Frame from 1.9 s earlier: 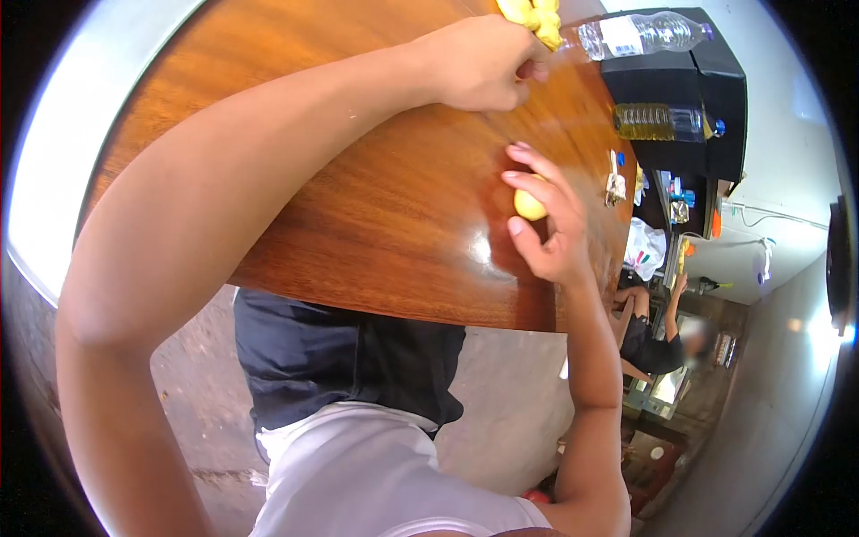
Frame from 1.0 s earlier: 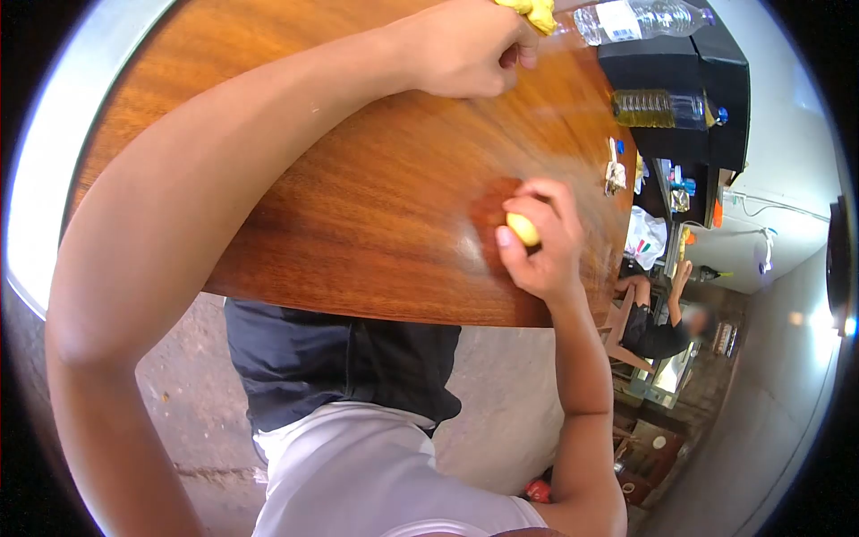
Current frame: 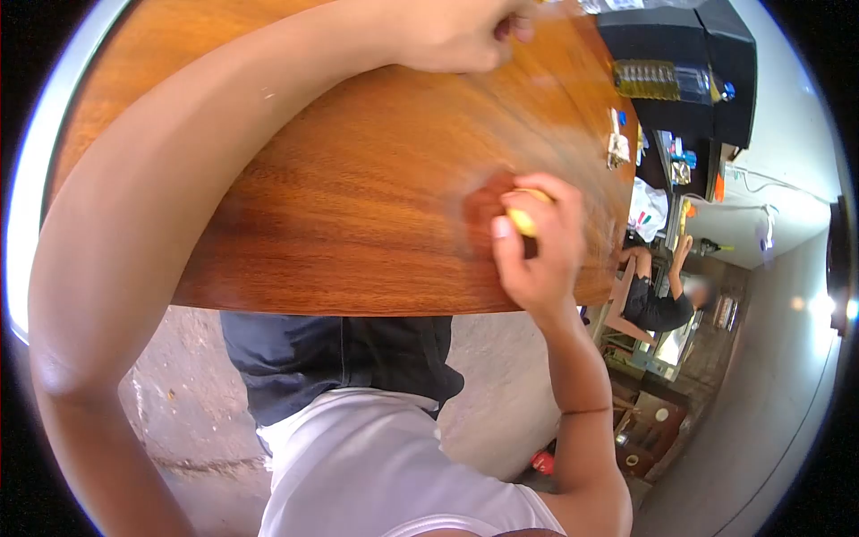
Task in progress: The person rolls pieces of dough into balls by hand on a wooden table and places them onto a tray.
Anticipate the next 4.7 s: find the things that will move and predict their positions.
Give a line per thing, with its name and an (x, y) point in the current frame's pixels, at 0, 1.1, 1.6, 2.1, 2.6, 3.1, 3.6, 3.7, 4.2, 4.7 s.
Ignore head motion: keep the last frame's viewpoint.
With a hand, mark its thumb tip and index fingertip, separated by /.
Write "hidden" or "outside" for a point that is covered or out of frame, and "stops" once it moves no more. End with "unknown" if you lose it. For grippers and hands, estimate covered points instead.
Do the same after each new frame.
yellow dough ball: (526, 215) (566, 193) (562, 170) (566, 176) (561, 177) (543, 174) (530, 178) (549, 189) (559, 187) (562, 205)
left hand: (495, 41)/(503, 33) (499, 47)/(501, 38) (520, 55)/(519, 43) (502, 47)/(500, 39) (488, 46)/(490, 36) (495, 41)/(499, 34) (483, 39)/(493, 37) (480, 44)/(492, 45) (496, 51)/(493, 46) (502, 55)/(500, 48)
right hand: (497, 216)/(511, 202) (539, 174)/(555, 169) (535, 150)/(549, 138) (534, 163)/(547, 145) (540, 174)/(550, 150) (523, 180)/(527, 152) (508, 192)/(504, 167) (531, 182)/(534, 165) (538, 181)/(550, 167) (541, 198)/(556, 184)

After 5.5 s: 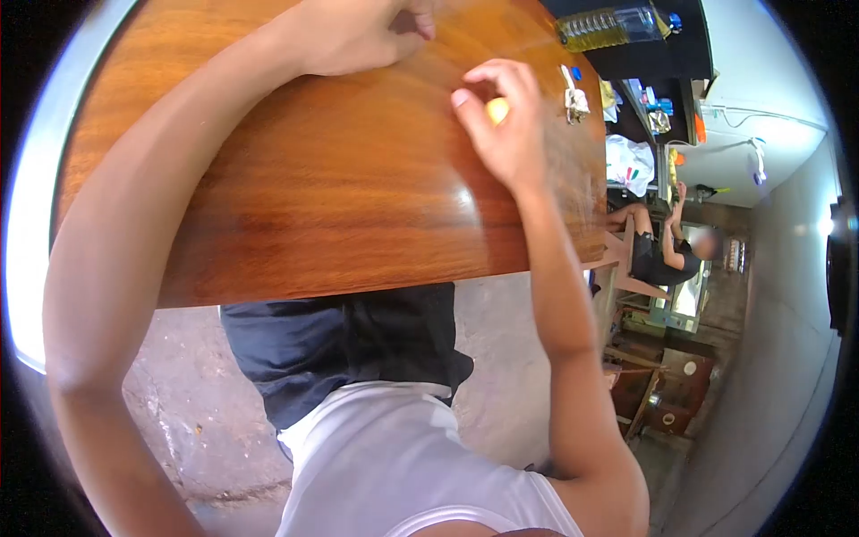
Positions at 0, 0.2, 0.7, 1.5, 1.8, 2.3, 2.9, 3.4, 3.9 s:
yellow dough ball: (498, 111) (502, 172) (496, 157) (486, 94) (500, 169) (481, 168) (508, 172) (512, 177) (519, 187)
left hand: (411, 38)/(417, 31) (409, 36)/(413, 32) (408, 35)/(408, 31) (408, 43)/(411, 36) (407, 41)/(411, 35) (402, 31)/(402, 26) (402, 32)/(397, 26) (409, 37)/(404, 31) (400, 40)/(394, 34)
right hand: (458, 96)/(472, 82) (473, 181)/(480, 163) (469, 176)/(478, 153) (456, 81)/(477, 69) (481, 203)/(491, 177) (449, 199)/(459, 175) (475, 202)/(489, 184) (490, 179)/(506, 164) (486, 187)/(505, 178)

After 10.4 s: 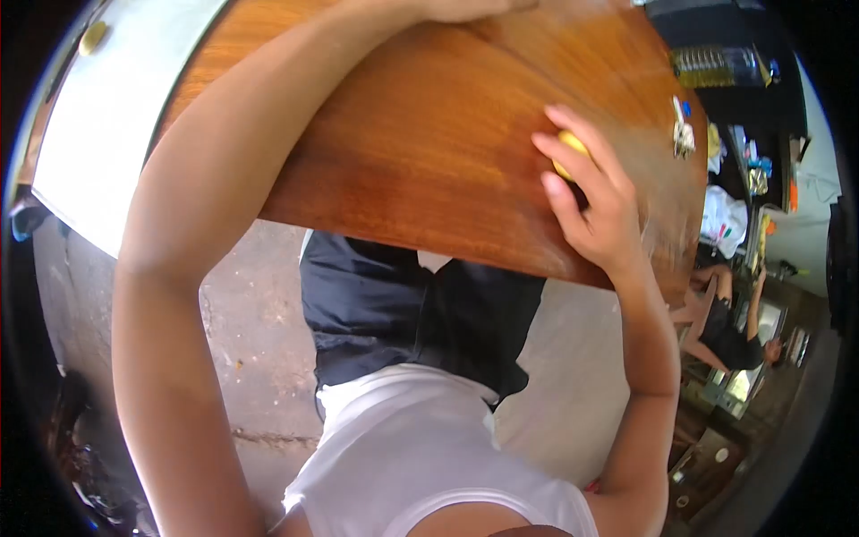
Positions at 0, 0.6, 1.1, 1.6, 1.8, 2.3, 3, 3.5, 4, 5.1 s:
yellow dough ball: (570, 154) (535, 102) (535, 100) (534, 98) (526, 94) (506, 86) (476, 75) (452, 92) (425, 117) hidden
left hand: outside outside (582, 178)/(602, 159) (583, 124)/(599, 103) (553, 191)/(581, 167) (567, 193)/(586, 162) (534, 85)/(543, 53) (503, 96)/(509, 75) (470, 120)/(470, 107) (528, 170)/(558, 143)
right hand: (543, 177)/(545, 139) (616, 50)/(608, 42) (630, 60)/(620, 61) (622, 59)/(615, 65) (625, 60)/(617, 63) (626, 64)/(623, 70) (616, 56)/(611, 60) (618, 61)/(614, 64) (611, 60)/(606, 59) (618, 66)/(610, 67)

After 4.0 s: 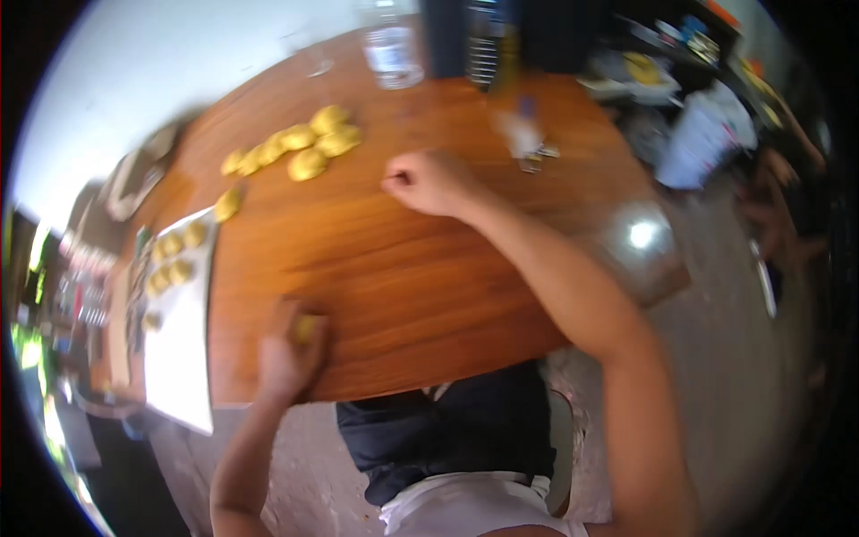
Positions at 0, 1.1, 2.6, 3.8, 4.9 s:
yellow dough ball: (305, 329) hidden (359, 271) hidden hidden
left hand: (317, 321)/(311, 314) (359, 328)/(365, 297) (379, 264)/(364, 250) (397, 290)/(383, 271) (430, 299)/(410, 274)

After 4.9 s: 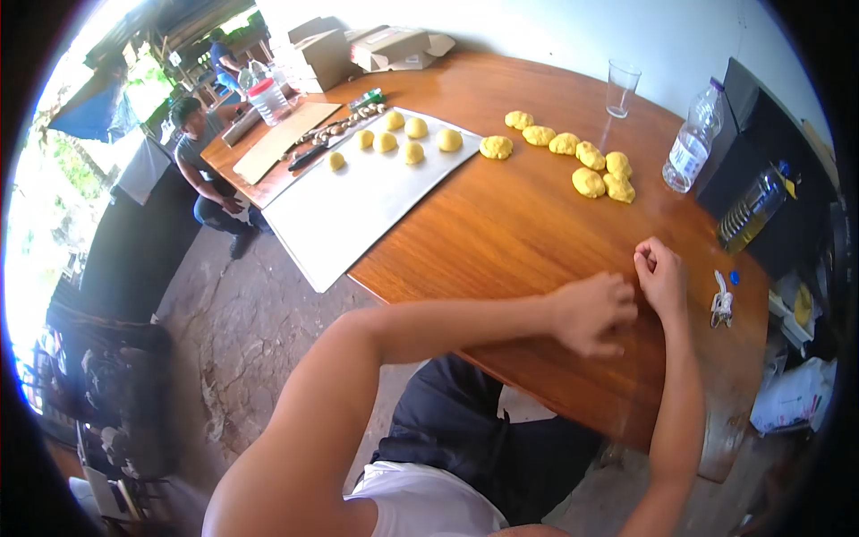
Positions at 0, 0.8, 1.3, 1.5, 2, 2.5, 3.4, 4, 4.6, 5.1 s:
yellow dough ball: hidden (561, 319) (569, 325) (571, 327) (578, 333) (567, 317) (567, 342) (563, 355) (576, 341) (576, 341)
left hand: (615, 354)/(617, 327) (565, 333)/(569, 314) (580, 354)/(609, 338) (569, 308)/(589, 290) (567, 361)/(594, 342) (561, 344)/(583, 287) (569, 355)/(593, 332) (561, 407)/(586, 361) (548, 286)/(572, 260) (567, 274)/(580, 234)

